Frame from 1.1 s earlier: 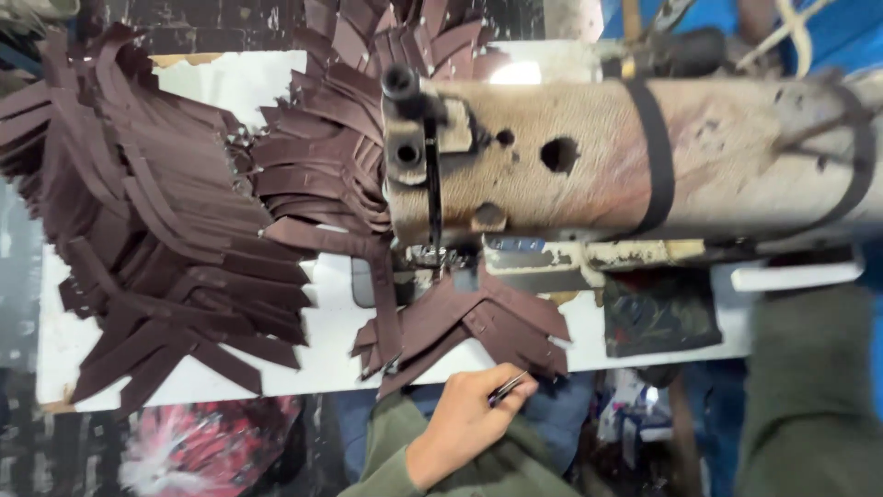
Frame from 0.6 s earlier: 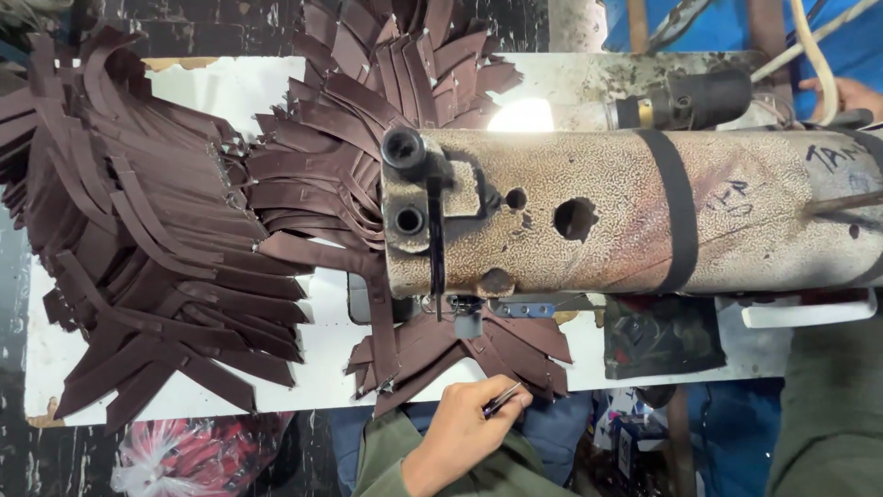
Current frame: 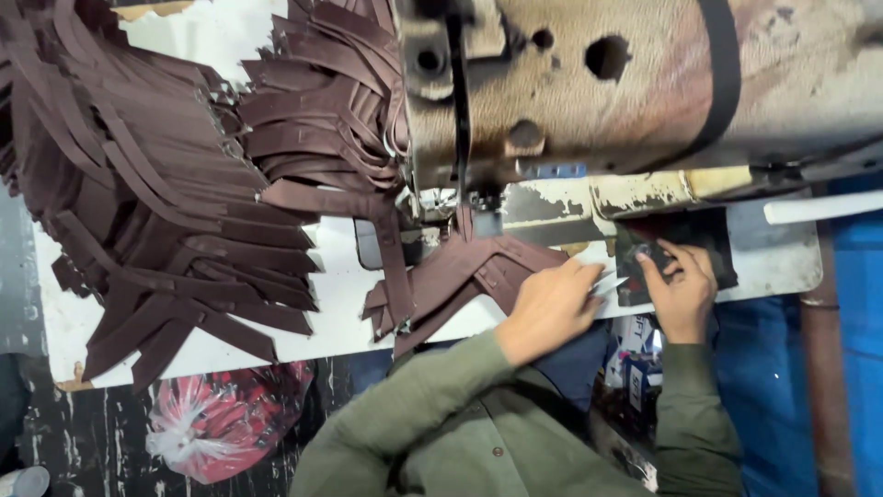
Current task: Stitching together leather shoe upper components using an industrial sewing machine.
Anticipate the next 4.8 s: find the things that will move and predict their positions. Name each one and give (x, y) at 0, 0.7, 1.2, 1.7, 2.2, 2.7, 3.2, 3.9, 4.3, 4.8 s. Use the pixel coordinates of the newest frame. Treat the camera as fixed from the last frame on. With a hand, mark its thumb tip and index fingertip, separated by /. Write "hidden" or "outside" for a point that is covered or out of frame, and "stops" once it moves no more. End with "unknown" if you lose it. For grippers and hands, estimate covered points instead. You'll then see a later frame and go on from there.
purple thread snips: (604, 282) (576, 258) stops
brown leather shoe upper strap piece: (382, 214) (382, 214) (382, 214) (382, 214) (382, 214) (387, 205) (401, 266) (427, 229) (423, 223) (423, 221)
left hand: (601, 298)/(606, 263) (321, 296)/(317, 287) (367, 249)/(366, 234) (327, 281)/(318, 265) (327, 278)/(321, 265) (362, 223)/(339, 210) (339, 281)/(339, 271) (356, 188)/(364, 169) (381, 241)/(360, 204) (372, 243)/(363, 219)
right hand: (648, 256)/(662, 244) (516, 247)/(514, 223) (490, 209)/(481, 206) (465, 202)/(449, 199) (441, 201)/(435, 213) (428, 210)/(431, 238) (382, 294)/(370, 274) (401, 239)/(402, 220) (403, 236)/(399, 221) (414, 237)/(396, 218)

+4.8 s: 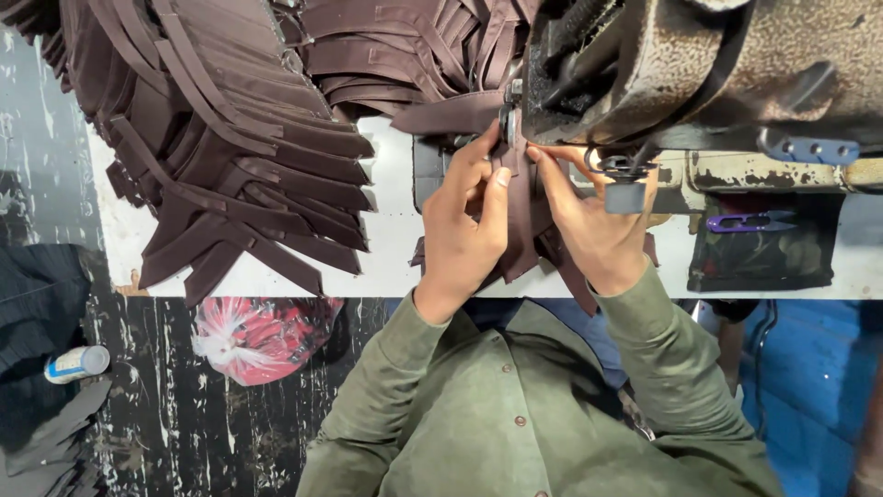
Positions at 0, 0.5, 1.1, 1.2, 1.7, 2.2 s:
brown leather shoe upper strap piece: (515, 155) (524, 136) (509, 142) (508, 145) (510, 142) (469, 116)
left hand: (500, 175)/(493, 141) (507, 139)/(510, 96) (496, 125)/(505, 89) (497, 124)/(507, 90) (487, 122)/(500, 97) (494, 144)/(493, 114)
right hand: (550, 173)/(535, 145) (524, 201)/(542, 145) (507, 192)/(527, 138) (507, 192)/(527, 138) (532, 180)/(551, 143) (558, 159)/(552, 149)

